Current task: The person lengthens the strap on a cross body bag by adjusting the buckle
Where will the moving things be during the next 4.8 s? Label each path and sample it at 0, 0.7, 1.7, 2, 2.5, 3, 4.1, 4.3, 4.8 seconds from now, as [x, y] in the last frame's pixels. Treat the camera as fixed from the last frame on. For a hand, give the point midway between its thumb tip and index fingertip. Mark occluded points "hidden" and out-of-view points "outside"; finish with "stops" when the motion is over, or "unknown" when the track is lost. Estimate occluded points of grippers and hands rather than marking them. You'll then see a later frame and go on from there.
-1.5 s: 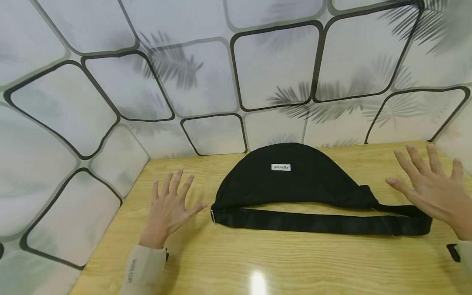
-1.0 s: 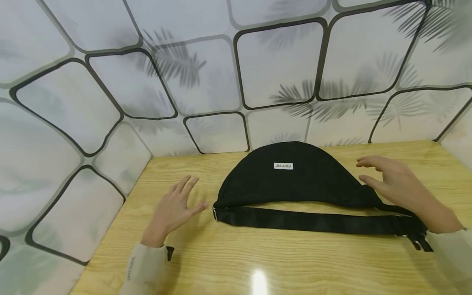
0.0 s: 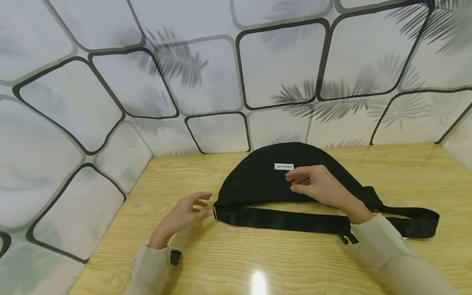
left hand: [213, 201] [217, 204] [220, 201] [223, 202] [226, 208] [226, 205] [230, 203] stops
right hand: [288, 183] [258, 199] [238, 212] [236, 209] [236, 204] [236, 204] [233, 203] [240, 205] [240, 205]

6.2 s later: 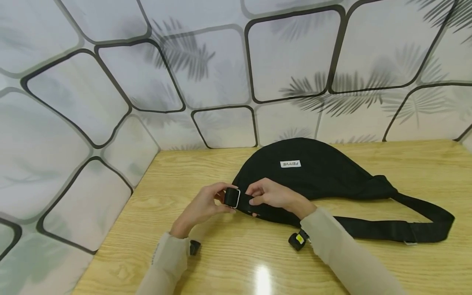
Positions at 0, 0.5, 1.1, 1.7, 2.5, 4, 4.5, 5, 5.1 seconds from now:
right hand: [247, 202] [249, 203] [261, 205] [241, 198] [230, 199] [258, 195] [268, 193] [275, 194] [276, 194]

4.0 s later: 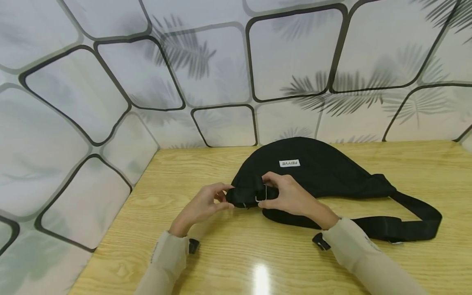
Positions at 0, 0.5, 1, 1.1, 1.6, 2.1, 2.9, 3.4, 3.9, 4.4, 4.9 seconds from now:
left hand: [235, 197] [233, 197] [233, 198] [234, 197] [233, 198] [232, 196] [274, 191] [292, 193] [290, 187] [291, 188] [297, 192]
right hand: [258, 194] [268, 192] [275, 193] [276, 193] [282, 194] [294, 195] [291, 193] [291, 193] [302, 188] [304, 191] [297, 189]

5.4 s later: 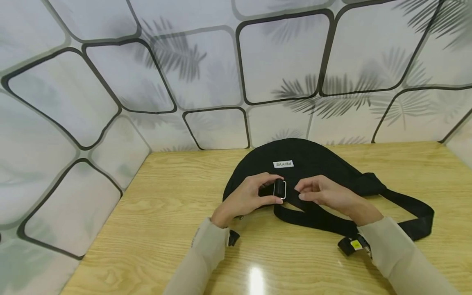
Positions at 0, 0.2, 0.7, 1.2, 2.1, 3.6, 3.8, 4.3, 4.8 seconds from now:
left hand: [283, 190] [283, 190] [288, 194] [284, 192] [283, 201] [288, 196] [287, 196] [284, 196] [280, 195]
right hand: [296, 197] [294, 196] [291, 194] [298, 199] [293, 192] [285, 194] [288, 197] [298, 193] [308, 190]

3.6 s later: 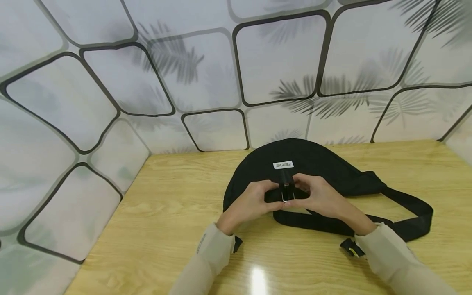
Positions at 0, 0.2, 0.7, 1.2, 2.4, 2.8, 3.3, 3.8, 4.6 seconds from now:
left hand: [287, 197] [286, 197] [283, 197] [279, 196] [273, 197] [290, 194] [313, 195] [313, 193] [317, 192]
right hand: [285, 195] [287, 198] [297, 194] [308, 191] [323, 193] [319, 193] [316, 194] [322, 191] [324, 196]

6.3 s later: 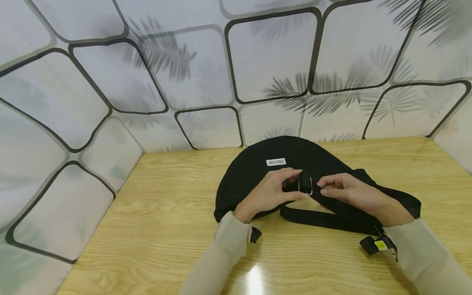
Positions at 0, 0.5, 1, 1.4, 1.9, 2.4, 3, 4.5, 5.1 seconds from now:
left hand: [307, 186] [307, 186] [312, 195] [306, 189] [311, 195] [310, 189] [305, 188] [291, 187] [308, 186]
right hand: [318, 194] [317, 193] [315, 192] [318, 193] [317, 191] [307, 183] [313, 186] [345, 184] [332, 185]

